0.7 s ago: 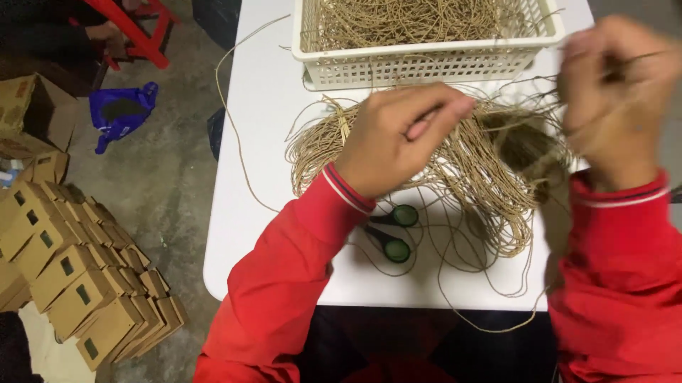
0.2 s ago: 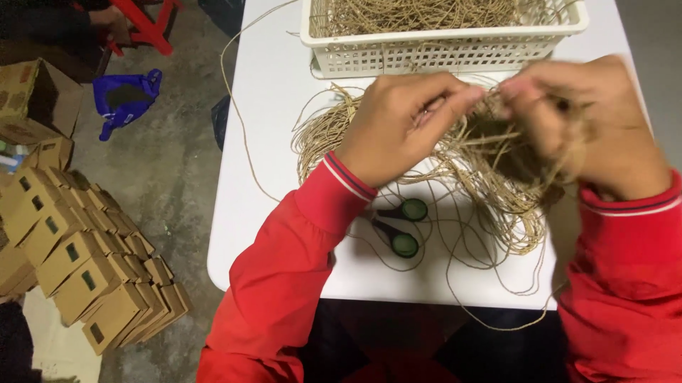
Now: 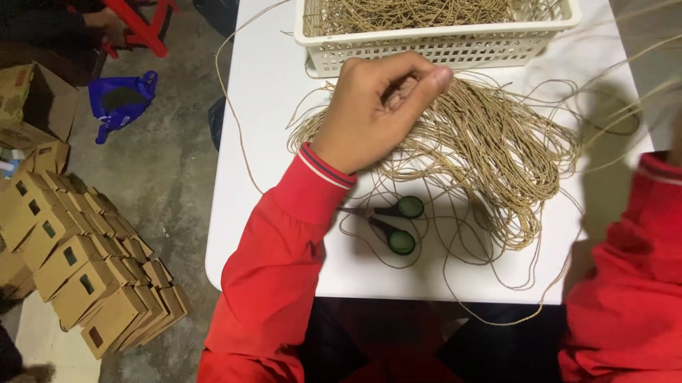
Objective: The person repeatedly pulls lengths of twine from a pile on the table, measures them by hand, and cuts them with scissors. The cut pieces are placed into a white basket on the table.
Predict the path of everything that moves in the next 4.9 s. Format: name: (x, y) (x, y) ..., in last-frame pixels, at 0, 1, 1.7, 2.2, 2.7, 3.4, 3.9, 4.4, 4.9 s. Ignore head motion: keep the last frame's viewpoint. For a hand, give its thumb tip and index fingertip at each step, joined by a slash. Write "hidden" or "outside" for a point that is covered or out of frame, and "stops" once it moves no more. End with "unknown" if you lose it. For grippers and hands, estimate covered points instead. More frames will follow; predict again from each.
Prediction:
large bundle of tan twine: (469, 128) (475, 126) (462, 117) (455, 120) (459, 131) (469, 133) (465, 141) (472, 142) (462, 138)
small bunch of twine strands: (645, 90) (610, 93) (624, 73) (532, 119) (521, 118) (541, 105) (550, 111) (563, 111) (533, 122)
left hand: (445, 82)/(449, 98) (447, 86)/(447, 67) (420, 47)/(433, 37) (442, 68)/(438, 61) (437, 79)/(448, 88) (467, 96)/(440, 108) (470, 113)/(474, 76) (463, 108)/(464, 110) (443, 89)/(440, 113)
right hand: (633, 29)/(614, 38) (612, 11)/(587, 26) (628, 6)/(614, 17) (499, 75)/(495, 37) (475, 84)/(463, 95) (493, 68)/(482, 79) (485, 92)/(473, 108) (489, 88)/(480, 109) (472, 107)/(464, 124)

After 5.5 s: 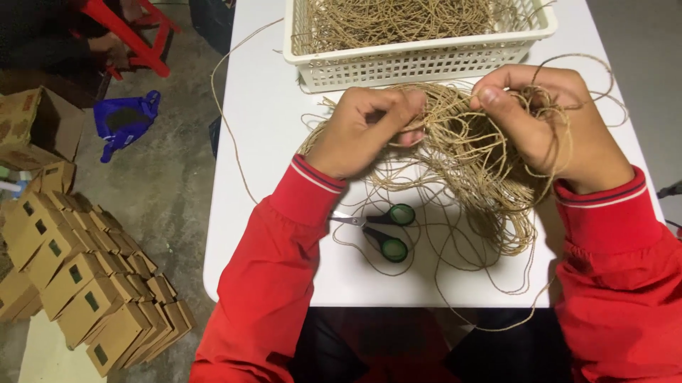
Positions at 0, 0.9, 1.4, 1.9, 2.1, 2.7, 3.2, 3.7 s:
large bundle of tan twine: (458, 136) (458, 133) (442, 132) (434, 129) (437, 132) (430, 130) (436, 130) (443, 129)
small bunch of twine strands: (549, 115) (591, 96) (520, 125) (489, 141) (484, 140) (490, 137) (528, 116) (551, 110)
left hand: (413, 98)/(404, 138) (417, 100)/(423, 86) (415, 91)/(409, 98) (412, 90)/(410, 83) (424, 102)/(418, 100) (397, 80)/(392, 87) (406, 89)/(384, 42) (385, 88)/(412, 72)
right hand: (482, 92)/(467, 106) (522, 52)/(514, 72) (474, 77)/(502, 72) (455, 103)/(455, 90) (443, 97)/(450, 79) (446, 99)/(453, 102) (477, 68)/(483, 79) (525, 49)/(529, 61)

